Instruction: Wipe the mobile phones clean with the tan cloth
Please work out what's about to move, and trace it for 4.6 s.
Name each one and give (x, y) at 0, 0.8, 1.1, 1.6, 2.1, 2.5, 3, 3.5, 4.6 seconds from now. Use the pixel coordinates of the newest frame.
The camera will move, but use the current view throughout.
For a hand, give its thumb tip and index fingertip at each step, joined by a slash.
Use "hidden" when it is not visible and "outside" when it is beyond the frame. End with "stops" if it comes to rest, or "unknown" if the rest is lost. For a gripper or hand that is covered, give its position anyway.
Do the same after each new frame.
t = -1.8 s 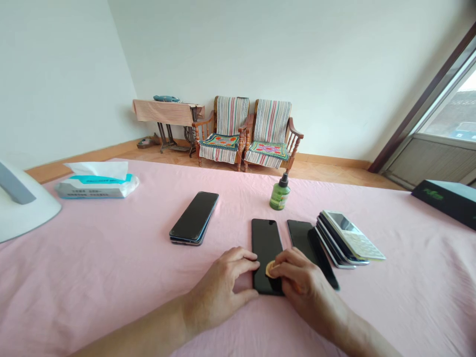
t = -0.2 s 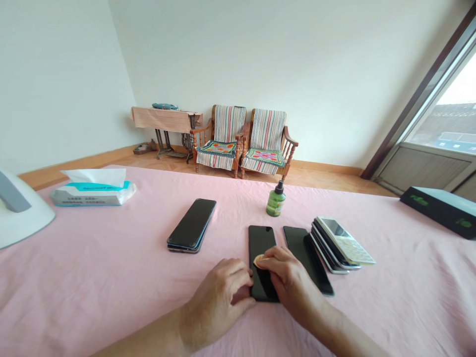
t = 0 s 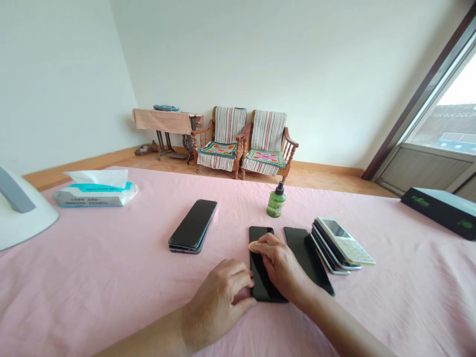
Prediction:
tan cloth: (254, 246) (270, 241) (275, 279) (258, 292) (265, 295) (262, 295) (265, 296) (278, 292) (266, 270)
left hand: (250, 301)/(257, 295) (250, 301)/(257, 292) (252, 302)/(260, 284) (250, 299)/(263, 286) (247, 299)/(263, 285) (246, 297)/(264, 287) (248, 296)/(265, 286) (249, 295)/(263, 287) (244, 299)/(249, 309)
right hand: (267, 254)/(250, 259) (281, 247)/(265, 248) (284, 289)/(268, 292) (268, 298)/(257, 312) (273, 303)/(265, 319) (272, 304)/(267, 321) (273, 303)/(268, 320) (291, 302)/(280, 309) (280, 276)/(269, 281)

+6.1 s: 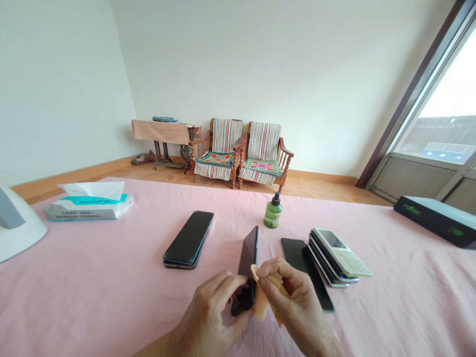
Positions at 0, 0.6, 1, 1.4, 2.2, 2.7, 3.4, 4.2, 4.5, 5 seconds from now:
tan cloth: (264, 295) (278, 261) (266, 251) (261, 245) (267, 265) (266, 264) (273, 259) (261, 250) (258, 251) (274, 258)
left hand: (241, 305)/(252, 294) (232, 296)/(232, 315) (227, 301)/(226, 316) (228, 298)/(226, 316) (229, 295)/(226, 316) (229, 295)/(227, 316) (233, 293)/(230, 312) (234, 294)/(230, 315) (232, 292)/(230, 312) (229, 298)/(229, 317)
right hand: (257, 275)/(259, 283) (273, 243)/(268, 246) (264, 243)/(255, 240) (265, 255)/(253, 248) (262, 257)/(251, 252) (262, 259)/(250, 256) (274, 248)/(265, 245) (266, 260)/(255, 258) (266, 261)/(255, 260) (279, 242)/(272, 240)

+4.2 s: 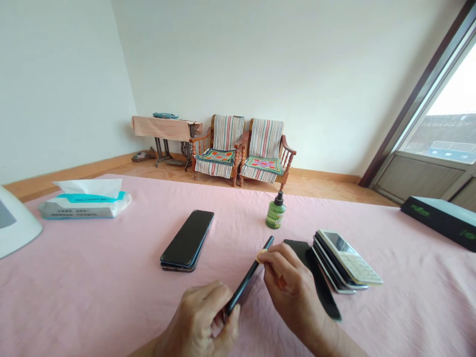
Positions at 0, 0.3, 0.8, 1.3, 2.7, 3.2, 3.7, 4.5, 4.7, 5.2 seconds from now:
tan cloth: (263, 254) (261, 255) (278, 262) (280, 261) (273, 260) (265, 278) (267, 277) (265, 281) (264, 282) (267, 278)
right hand: (269, 265)/(258, 262) (269, 265)/(258, 264) (282, 245)/(275, 243) (280, 245)/(273, 244) (276, 244)/(267, 241) (270, 258)/(258, 253) (269, 264)/(255, 260) stops

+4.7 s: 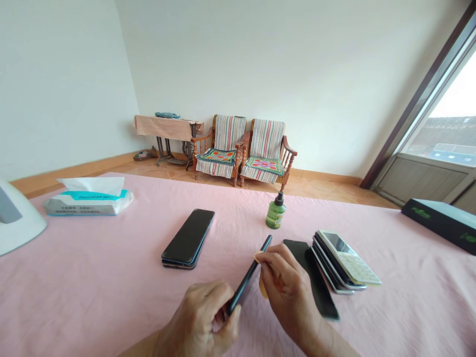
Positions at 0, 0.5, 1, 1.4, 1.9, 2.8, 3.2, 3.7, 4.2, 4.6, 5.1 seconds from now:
black smartphone: (249, 276) (249, 275) (250, 275) (250, 275) (249, 278) (247, 276) (251, 271) (242, 266) (241, 272) (238, 272) (242, 272)
tan cloth: (263, 281) (265, 276) (265, 280) (277, 271) (271, 271) (255, 294) (249, 275) (276, 270) (278, 263) (272, 271) (268, 271)
left hand: (230, 302)/(230, 322) (230, 302)/(230, 323) (231, 304)/(231, 324) (230, 302)/(231, 321) (231, 304)/(229, 326) (232, 309)/(226, 325) (233, 302)/(227, 321) (220, 276)/(233, 261) (221, 282)/(234, 260) (217, 279)/(234, 255) (219, 282)/(236, 259)
right hand: (266, 263)/(254, 260) (268, 262)/(256, 259) (267, 261)/(256, 259) (276, 253)/(269, 254) (271, 265)/(257, 267) (257, 287)/(241, 283) (257, 288)/(240, 285) (276, 251)/(272, 242) (280, 245)/(274, 244) (273, 253)/(267, 253) (271, 258)/(262, 253)

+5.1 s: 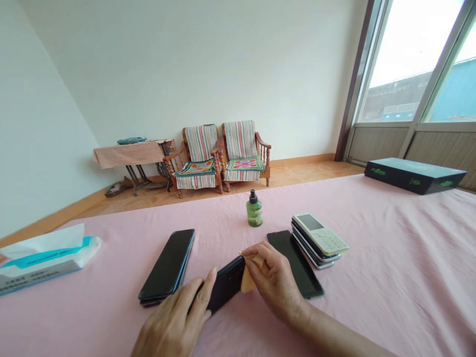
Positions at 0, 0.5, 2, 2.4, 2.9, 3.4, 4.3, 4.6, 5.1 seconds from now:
black smartphone: (222, 286) (222, 284) (220, 287) (223, 287) (210, 304) (209, 305) (206, 305) (205, 307) (206, 309)
tan cloth: (249, 275) (249, 286) (231, 265) (252, 284) (262, 299) (253, 314) (254, 313) (253, 310) (258, 330)
left hand: (199, 306)/(215, 275) (205, 300)/(216, 272) (200, 302)/(213, 272) (202, 302)/(214, 271) (190, 313)/(200, 279) (190, 316)/(200, 279) (191, 315)/(200, 279) (196, 325)/(201, 275) (213, 321)/(216, 275)
right hand: (251, 261)/(241, 259) (253, 268)/(240, 266) (239, 283)/(220, 283) (256, 268)/(243, 266) (262, 284)/(253, 283) (259, 309)/(249, 314) (260, 313)/(245, 313) (257, 318)/(246, 319) (245, 318)/(245, 314)

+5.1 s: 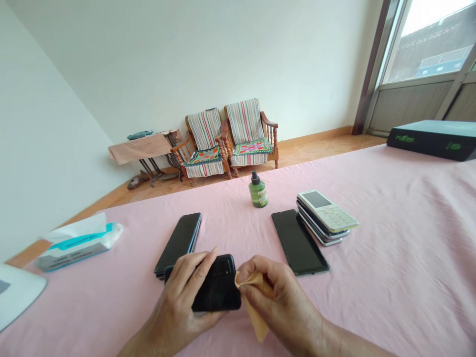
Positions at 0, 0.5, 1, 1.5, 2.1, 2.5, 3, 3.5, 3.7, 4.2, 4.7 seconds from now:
black smartphone: (208, 284) (209, 291) (221, 303) (219, 300) (209, 299) (211, 303) (212, 302) (211, 298) (221, 305) (213, 289) (218, 283)
tan cloth: (255, 302) (255, 304) (255, 291) (246, 294) (235, 313) (238, 302) (237, 302) (233, 312) (244, 289) (239, 304) (254, 321)
left hand: (216, 293)/(215, 254) (214, 308)/(221, 259) (237, 342)/(234, 264) (228, 329)/(232, 266) (223, 327)/(225, 262) (230, 342)/(226, 266) (224, 331)/(227, 266) (228, 327)/(227, 262) (231, 332)/(233, 266) (233, 310)/(226, 256) (235, 295)/(224, 250)
right hand: (243, 292)/(243, 288) (244, 287)/(244, 289) (251, 272)/(241, 275) (250, 288)/(236, 294) (243, 309)/(231, 321) (247, 298)/(233, 306) (247, 306)/(232, 313) (248, 316)/(231, 327) (253, 298)/(238, 302) (248, 314)/(239, 319) (242, 287)/(245, 288)

